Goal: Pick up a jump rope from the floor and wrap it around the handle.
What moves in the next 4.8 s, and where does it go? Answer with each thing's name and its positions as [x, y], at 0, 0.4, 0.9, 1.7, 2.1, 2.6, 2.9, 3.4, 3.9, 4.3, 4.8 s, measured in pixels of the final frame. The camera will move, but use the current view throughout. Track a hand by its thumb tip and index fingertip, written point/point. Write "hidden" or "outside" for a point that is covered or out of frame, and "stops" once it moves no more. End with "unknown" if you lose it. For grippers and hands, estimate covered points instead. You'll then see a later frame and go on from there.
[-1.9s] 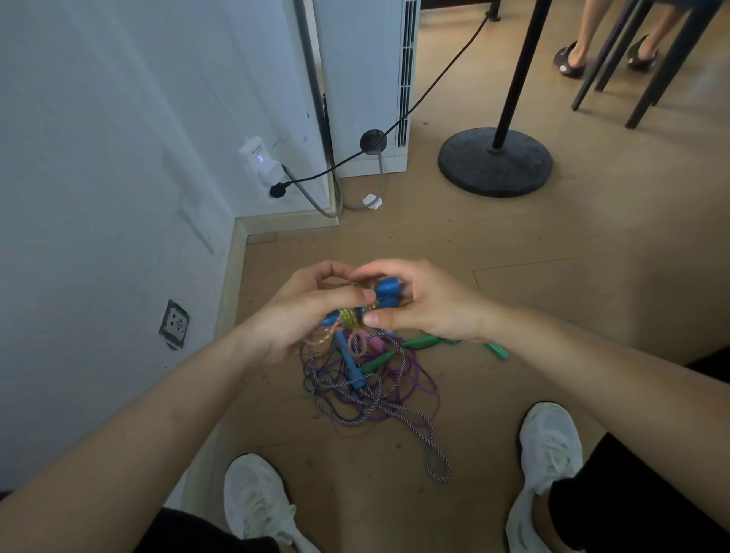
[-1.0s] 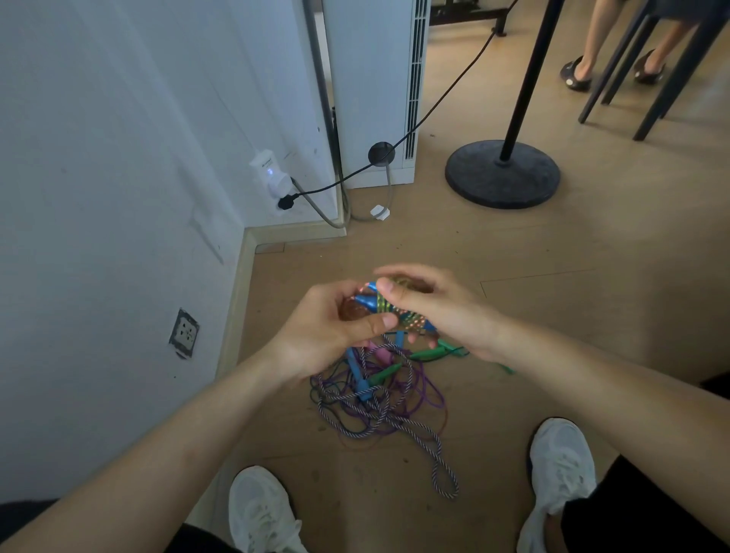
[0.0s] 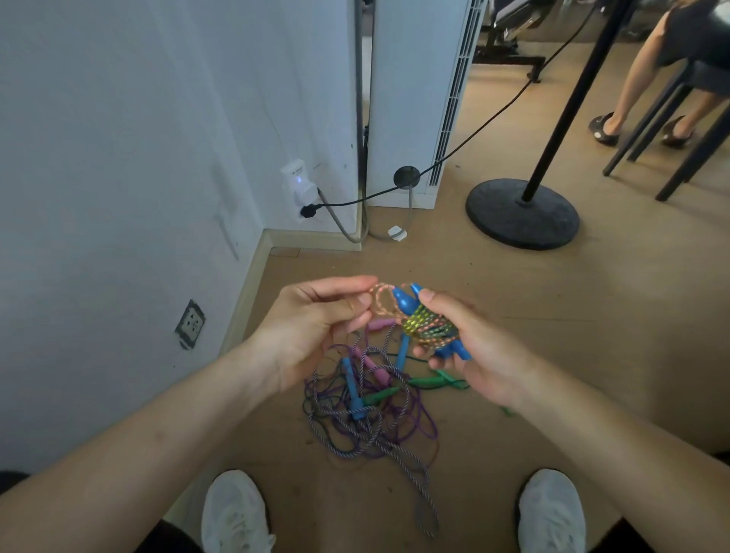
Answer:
blue-handled jump rope with multicolored cord: [427, 324] [417, 329] [416, 333] [418, 329] [423, 315] [408, 350] [427, 346] [402, 336] [312, 296] [135, 134] hidden
left hand: [368, 309]/[374, 284] [376, 310]/[378, 294] [374, 324]/[380, 299] [369, 290]/[370, 286] [375, 291]/[370, 295] [375, 310]/[387, 298] [383, 331]/[388, 309] [346, 269]/[350, 267] [283, 238]/[292, 236] outside unknown
right hand: [417, 295]/[399, 304] [406, 303]/[397, 311] [404, 304]/[394, 313] [408, 300]/[401, 310] [420, 287]/[407, 289] [392, 306]/[384, 307] [402, 301]/[403, 291] [391, 308]/[380, 287] [303, 253]/[299, 249] outside/[48, 0] unknown

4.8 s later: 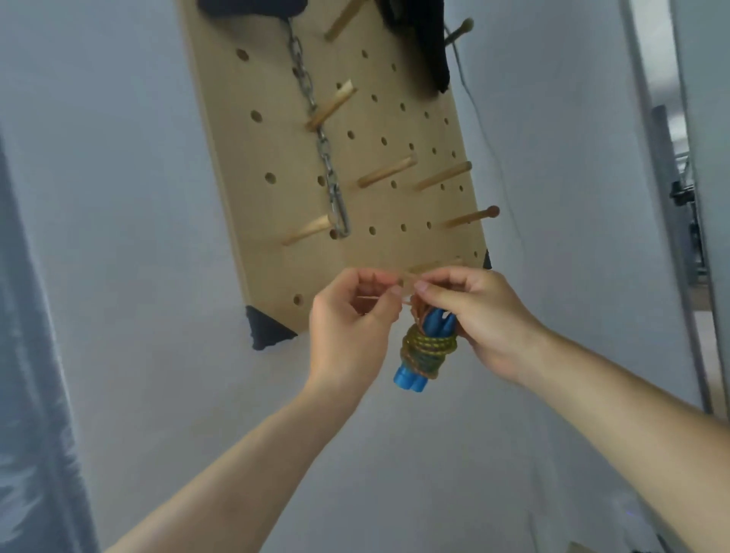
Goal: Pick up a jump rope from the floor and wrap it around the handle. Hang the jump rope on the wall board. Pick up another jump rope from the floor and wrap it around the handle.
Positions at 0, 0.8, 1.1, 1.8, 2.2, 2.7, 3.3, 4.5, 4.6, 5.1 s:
blue-handled jump rope with multicolored cord: [427, 349] [313, 292] [324, 297] hidden hidden hidden hidden hidden hidden hidden
left hand: [393, 289]/[396, 284] [286, 225]/[296, 210] [289, 261]/[290, 237] outside outside outside outside outside outside outside
right hand: [416, 287]/[410, 290] [323, 244]/[316, 240] [367, 261]/[355, 256] outside outside outside outside outside outside outside

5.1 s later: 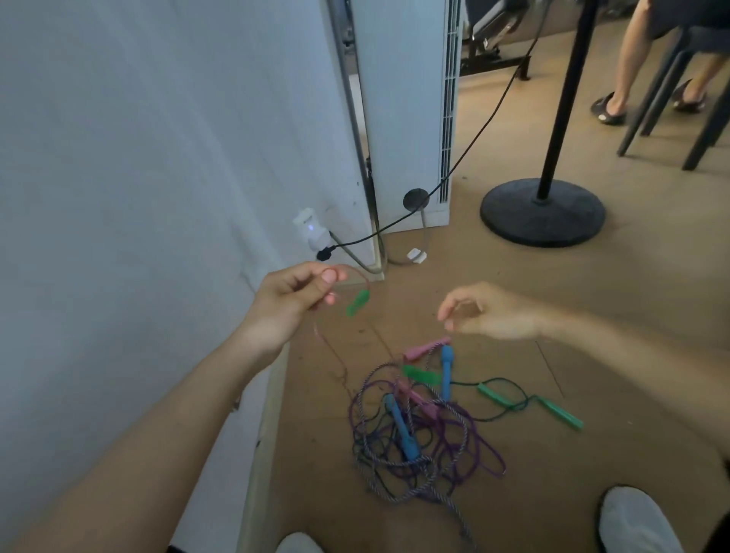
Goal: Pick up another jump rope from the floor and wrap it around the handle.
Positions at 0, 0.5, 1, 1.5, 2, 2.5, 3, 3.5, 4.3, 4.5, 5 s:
green-handled jump rope with pink cord: [374, 319] [398, 355] [460, 350] [483, 351] [478, 358] [461, 287] [494, 220] [497, 281] [448, 354] [457, 310] [506, 243]
left hand: [332, 274]/[344, 276] [356, 282]/[369, 287] [317, 297]/[316, 295] [344, 332]/[349, 314] [416, 340]/[418, 352] [377, 285]/[391, 297] [417, 289]/[414, 300] [390, 324]/[385, 322] [395, 312]/[394, 310] [395, 315]/[402, 317] [396, 335]/[401, 328]
right hand: [443, 327]/[436, 322] [375, 320]/[369, 321] [413, 331]/[423, 342] [438, 335]/[433, 350] [441, 366]/[430, 365] [449, 312]/[434, 314] [467, 242]/[420, 251] [480, 311]/[492, 297] [451, 368]/[462, 365] [460, 336]/[456, 319] [493, 253]/[491, 242]

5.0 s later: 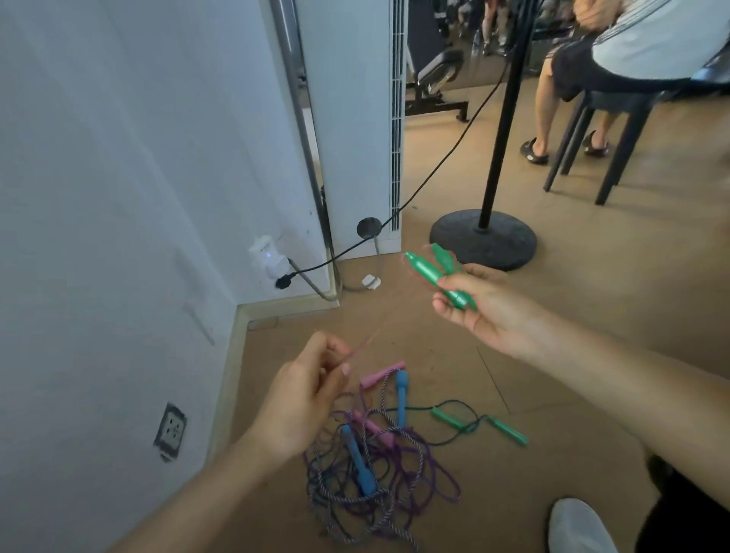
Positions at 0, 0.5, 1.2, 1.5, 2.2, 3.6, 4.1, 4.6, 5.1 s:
green-handled jump rope with pink cord: [440, 277] [411, 341] [392, 315] [429, 275] [392, 378] [398, 357] [387, 337] [426, 272] [394, 355]
left hand: [346, 365]/[350, 358] [373, 370]/[375, 364] [318, 348]/[326, 338] [343, 371]/[342, 349] [346, 337]/[347, 331] [344, 329]/[345, 332] [333, 334]/[332, 346] [350, 367]/[351, 356] [356, 346]/[361, 345]
right hand: [435, 282]/[434, 272] [418, 350]/[417, 338] [401, 326]/[384, 310] [432, 276]/[427, 275] [404, 377]/[393, 362] [411, 356]/[404, 344] [400, 341]/[377, 331] [432, 276]/[425, 269] [410, 356]/[396, 342]

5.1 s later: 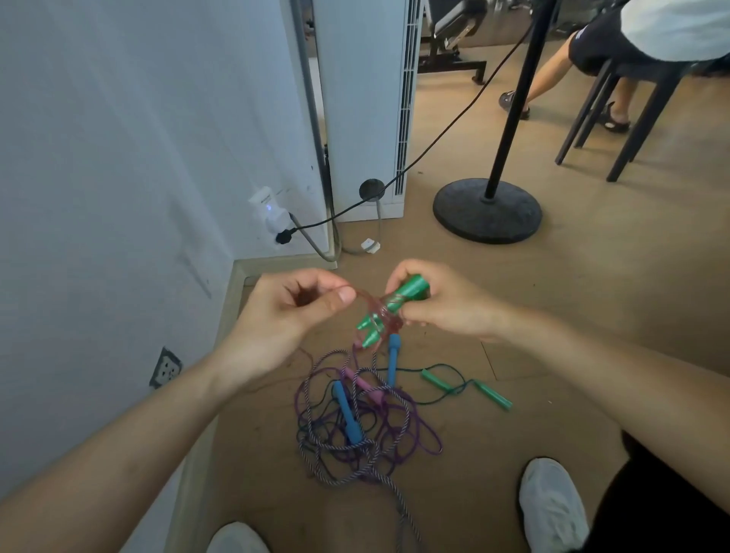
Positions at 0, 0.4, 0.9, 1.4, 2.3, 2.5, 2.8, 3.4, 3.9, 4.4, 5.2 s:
green-handled jump rope with pink cord: [389, 309] [372, 343] [404, 245] [407, 257] [390, 307] [421, 256] [423, 251] [381, 333] [403, 299] [380, 301] [394, 302]
left hand: [351, 297]/[356, 296] [345, 281]/[348, 281] [319, 296]/[322, 287] [374, 358]/[394, 335] [329, 287]/[331, 286] [320, 287]/[323, 290] [363, 341]/[364, 329] [361, 305]/[357, 301] [339, 290]/[348, 287] [352, 302]/[366, 285] [362, 308]/[376, 295]
right hand: [405, 313]/[391, 298] [359, 350]/[373, 327] [414, 237]/[400, 236] [419, 256]/[409, 233] [402, 302]/[387, 290] [422, 242]/[401, 246] [428, 236]/[418, 242] [379, 336]/[366, 320] [400, 292]/[393, 286] [390, 304]/[379, 282] [384, 330]/[376, 298]

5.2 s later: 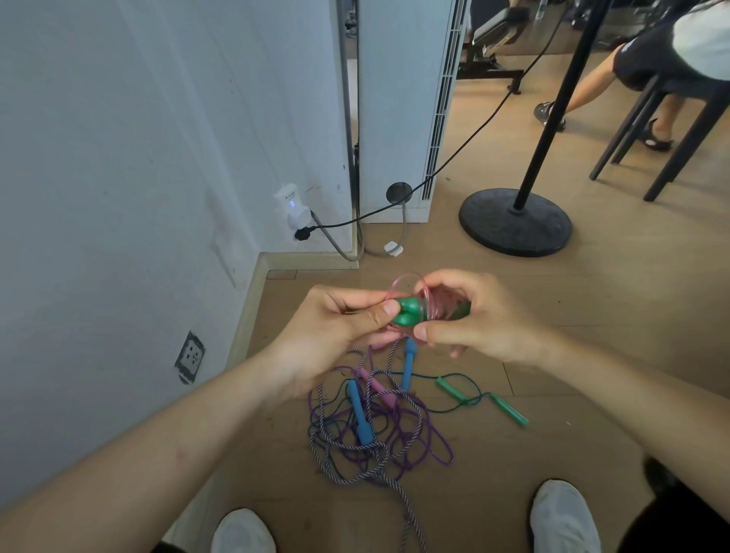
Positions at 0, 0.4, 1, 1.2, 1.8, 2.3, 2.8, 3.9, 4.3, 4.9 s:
green-handled jump rope with pink cord: [428, 306] [435, 302] [436, 303] [431, 314] [425, 319] [422, 323] [415, 339] [420, 333] [421, 334] [405, 303]
left hand: [397, 309]/[410, 296] [369, 284]/[381, 282] [379, 316]/[384, 296] [371, 297]/[377, 284] [376, 300]/[381, 283] [378, 316]/[383, 299] [365, 336]/[382, 322] [367, 309]/[383, 292] [374, 311]/[380, 308] [324, 247]/[330, 241]
right hand: [415, 332]/[409, 300] [437, 313]/[423, 296] [429, 309]/[412, 278] [426, 323]/[403, 292] [422, 327]/[392, 305] [422, 331]/[387, 312] [413, 350]/[384, 329] [397, 319]/[386, 319] [400, 325]/[392, 324] [400, 304]/[392, 259]

